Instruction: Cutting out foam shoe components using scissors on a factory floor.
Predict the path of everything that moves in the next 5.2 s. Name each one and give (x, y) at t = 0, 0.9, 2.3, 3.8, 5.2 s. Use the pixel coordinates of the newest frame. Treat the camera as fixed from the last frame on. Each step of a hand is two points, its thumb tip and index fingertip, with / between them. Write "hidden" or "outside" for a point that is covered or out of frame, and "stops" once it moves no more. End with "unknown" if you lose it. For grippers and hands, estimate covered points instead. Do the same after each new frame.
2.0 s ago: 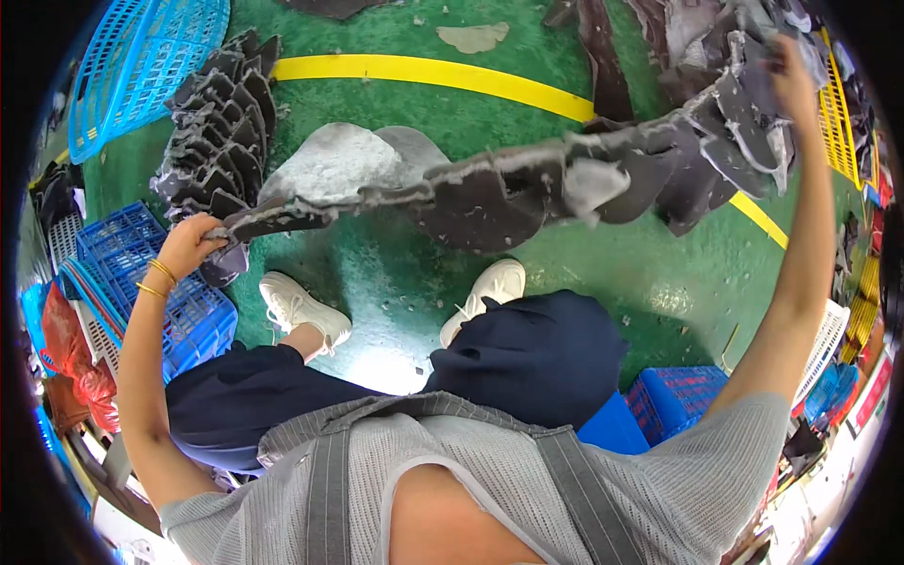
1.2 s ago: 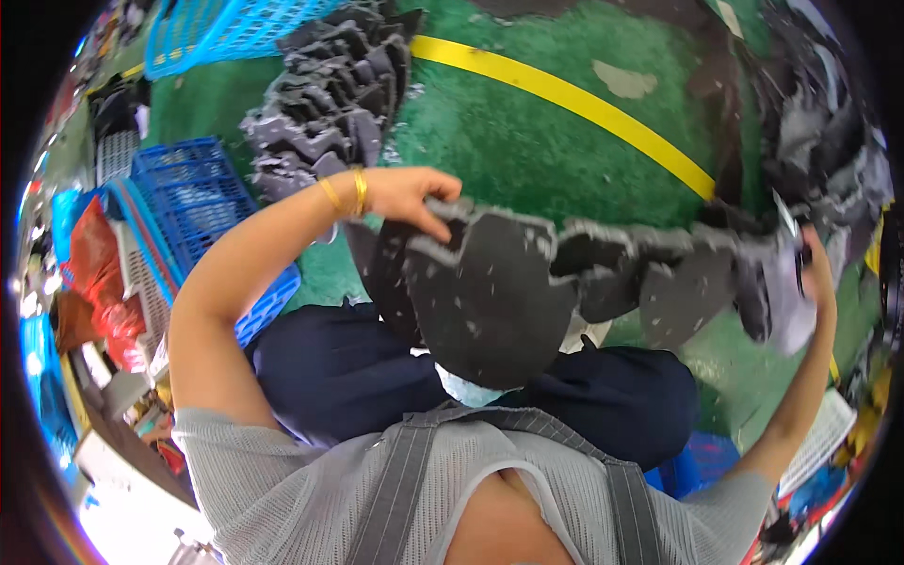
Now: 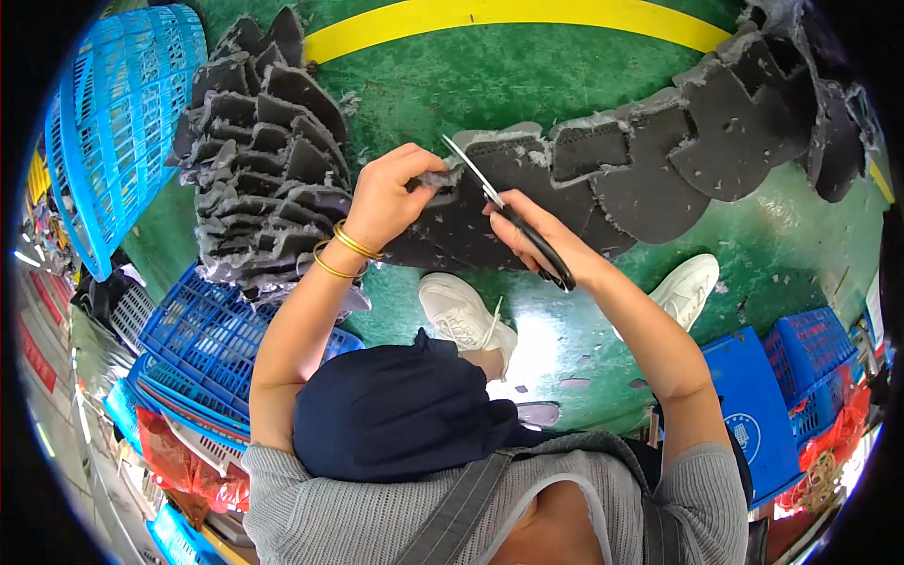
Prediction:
black-handled scissors: (511, 215) (599, 225) (577, 183) (652, 188) (701, 207)
chain of linked dark grey foam shoe pieces: (636, 169) (681, 158) (673, 141) (757, 142) (757, 142)
dark grey foam shoe piece: (452, 219) (490, 220) (497, 240) (356, 112) hidden
dark grey foam shoe piece: hidden hidden hidden (610, 191) (526, 181)
left hand: (429, 185)/(438, 169) (524, 176)/(519, 152) (506, 240)/(495, 215) (487, 197)/(476, 181) (428, 156)/(398, 92)
right hand: (490, 217)/(488, 216) (587, 218)/(580, 228) (554, 184)/(554, 183) (643, 194)/(623, 195) (695, 243)/(685, 201)

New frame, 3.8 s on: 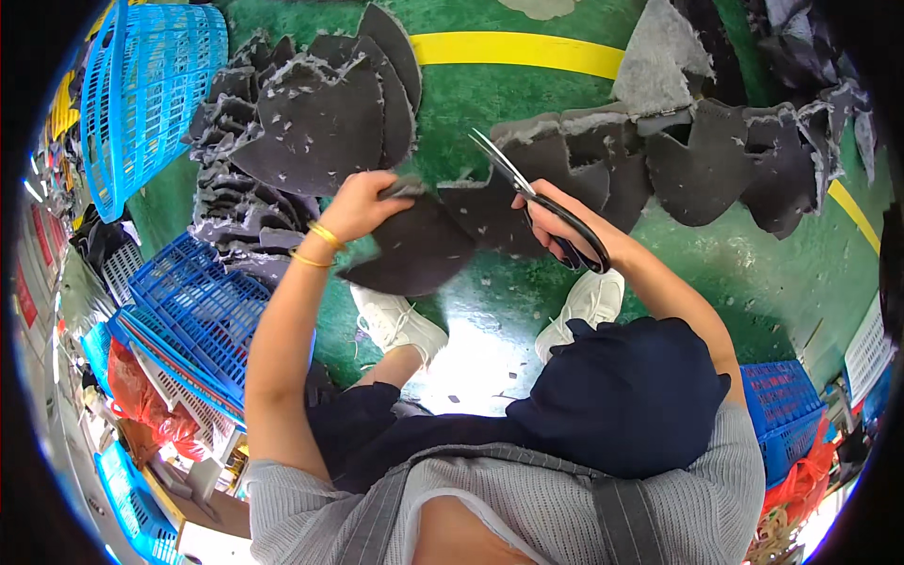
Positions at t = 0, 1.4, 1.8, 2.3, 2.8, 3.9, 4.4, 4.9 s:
black-handled scissors: (544, 205) (594, 225) (621, 183) (538, 249) (636, 181) (510, 180) (502, 182) (520, 185)
chain of linked dark grey foam shoe pieces: (664, 162) (664, 162) (708, 154) (699, 153) (725, 150) (638, 128) (642, 110) (644, 117)
dark grey foam shoe piece: (501, 205) (385, 182) (339, 139) (339, 139) hidden hidden hidden hidden
dark grey foam shoe piece: hidden (566, 171) (567, 187) (403, 227) (347, 148) stops
dark grey foam shoe piece: hidden hidden hidden hidden hidden (455, 205) (442, 189) (443, 185)
left hand: (408, 204)/(404, 191) (347, 165)/(332, 118) (580, 136)/(561, 115) (408, 181)/(396, 161) (569, 146)/(565, 102) (446, 192)/(449, 178) (433, 202)/(429, 161) (400, 210)/(442, 184)
right hand: (528, 207)/(519, 210) (581, 257)/(581, 219) (601, 189)/(606, 177) (531, 284)/(520, 242) (637, 178)/(617, 176) (495, 182)/(481, 185) (490, 197)/(473, 171) (516, 223)/(491, 172)

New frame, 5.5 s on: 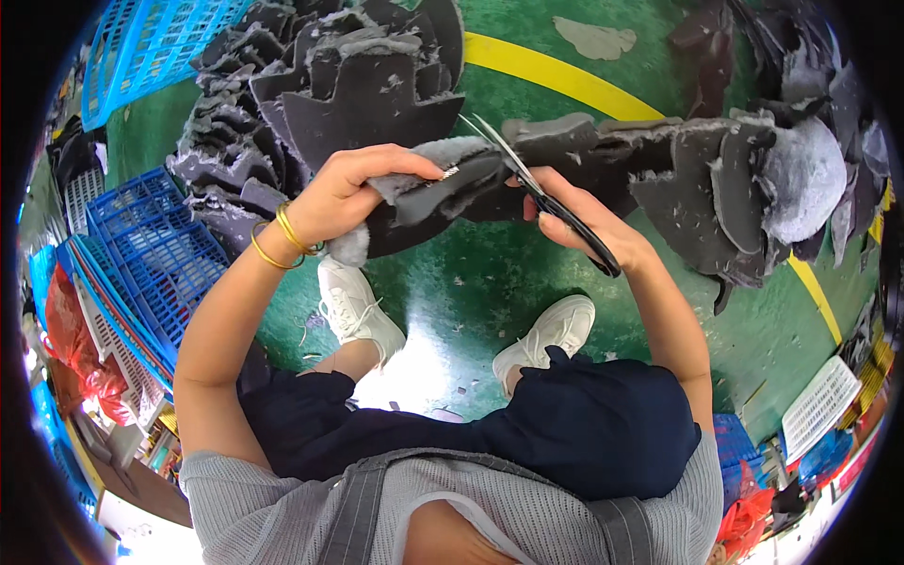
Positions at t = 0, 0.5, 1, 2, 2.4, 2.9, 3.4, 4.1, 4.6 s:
black-handled scissors: (542, 198) (632, 200) (586, 222) (516, 229) (581, 188) (535, 228) (533, 238) (718, 258) (761, 332)
chain of linked dark grey foam shoe pieces: (650, 169) (681, 158) (677, 185) (623, 173) (637, 172) (607, 193) (644, 184) (630, 188) (621, 269)
dark grey foam shoe piece: (421, 195) (349, 142) (342, 143) hidden hidden hidden hidden hidden hidden
dark grey foam shoe piece: hidden (547, 130) (513, 213) (350, 151) hidden hidden hidden hidden hidden
dark grey foam shoe piece: hidden hidden hidden (453, 281) (342, 147) (342, 147) hidden hidden hidden
dark grey foam shoe piece: hidden hidden hidden hidden (508, 216) (468, 249) (426, 249) hidden hidden
left hand: (387, 187)/(438, 175) (367, 79)/(362, 4) (532, 173)/(513, 160) (463, 228)/(463, 228) (521, 162)/(508, 145) (477, 225)/(462, 214) (417, 245)/(397, 229) (494, 180)/(469, 165) (393, 314)/(392, 295)
right hand: (535, 218)/(517, 184) (611, 205)/(610, 188) (575, 225)/(569, 215) (503, 243)/(501, 230) (563, 185)/(571, 199) (518, 237)/(530, 224) (521, 253)/(526, 235) (699, 251)/(728, 245) (766, 350)/(771, 327)

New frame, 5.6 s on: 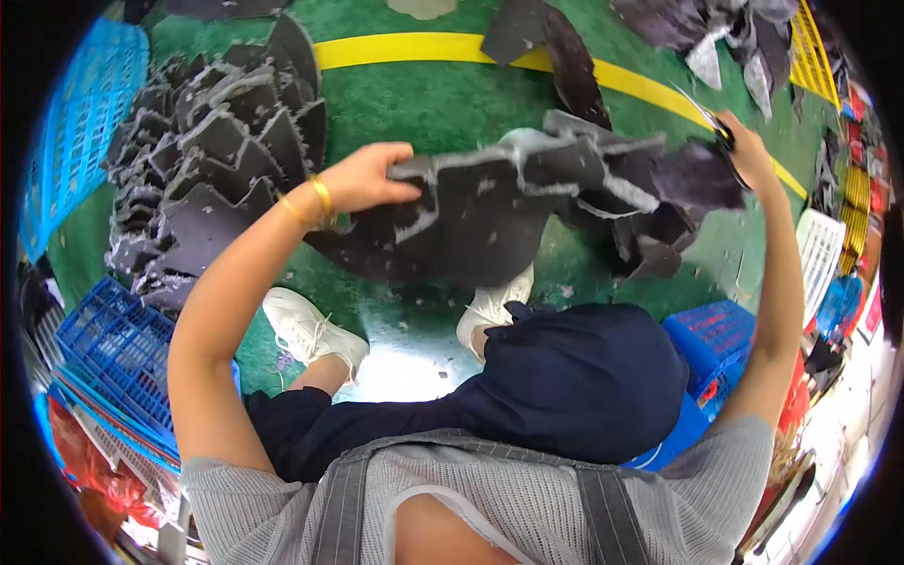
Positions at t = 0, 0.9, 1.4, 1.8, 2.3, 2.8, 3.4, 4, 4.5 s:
black-handled scissors: (720, 131) (413, 203) (479, 146) (470, 167) (440, 177) (502, 78) (491, 233) (455, 222) (444, 216)
chain of linked dark grey foam shoe pieces: (544, 191) (456, 154) (473, 144) (483, 147) (485, 135) (475, 159) (454, 188) (432, 203) (426, 211)
dark grey foam shoe piece: (395, 233) (363, 238) (260, 244) (240, 233) (240, 233) hidden hidden hidden hidden
dark grey foam shoe piece: hidden hidden (408, 174) (412, 199) (393, 225) hidden hidden hidden hidden
dark grey foam shoe piece: hidden hidden hidden hidden (466, 140) (455, 167) (382, 229) (255, 230) (255, 230)
left hand: (417, 195)/(406, 179) (362, 204)/(355, 193) (257, 180)/(244, 130) (404, 159)/(379, 151) (391, 200)/(368, 182) (455, 120)/(442, 112) (392, 231)/(377, 215) (402, 240)/(392, 224) (409, 254)/(396, 229)
right hand: (724, 140)/(718, 116) (395, 201)/(406, 220) (459, 154)/(461, 162) (454, 160)/(463, 187) (420, 180)/(425, 196) (492, 95)/(504, 66) (485, 248)/(480, 246) (440, 242)/(448, 223) (426, 231)/(438, 229)

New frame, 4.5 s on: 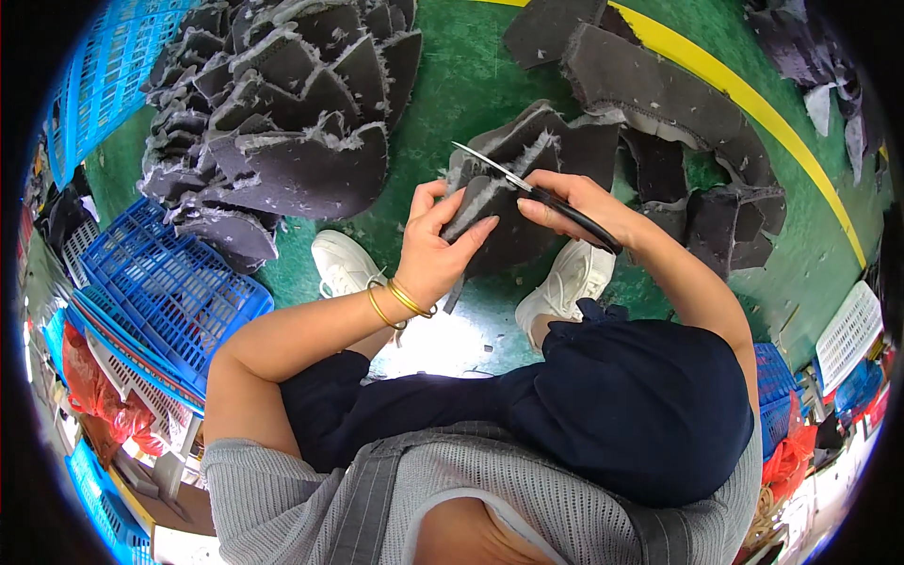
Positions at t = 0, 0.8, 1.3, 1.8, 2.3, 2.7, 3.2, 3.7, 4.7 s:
black-handled scissors: (540, 195) (618, 183) (592, 167) (555, 148) (543, 152) stops
chain of linked dark grey foam shoe pieces: (520, 184) (532, 139) (519, 208) hidden hidden hidden hidden hidden hidden
dark grey foam shoe piece: (494, 219) (535, 216) (507, 210) (418, 280) (295, 189) hidden hidden hidden hidden
stack of dark grey foam shoe pieces: (314, 106) (314, 106) (314, 106) (314, 106) (320, 98) (376, 117) (334, 174) (247, 209) (249, 155)
left hand: (489, 227)/(480, 195) (501, 227)/(516, 191) (517, 171)/(503, 157) (401, 278)/(389, 248) (281, 192)/(225, 193) (345, 177)/(296, 146) (324, 291)/(281, 294) (250, 361)/(201, 342) (205, 248)/(202, 238)
right hand: (518, 209)/(526, 205) (597, 193)/(601, 182) (573, 169)/(582, 173) (538, 160)/(561, 131) outside (361, 34)/(387, 34) (230, 171)/(230, 124) (163, 291)/(183, 282) outside

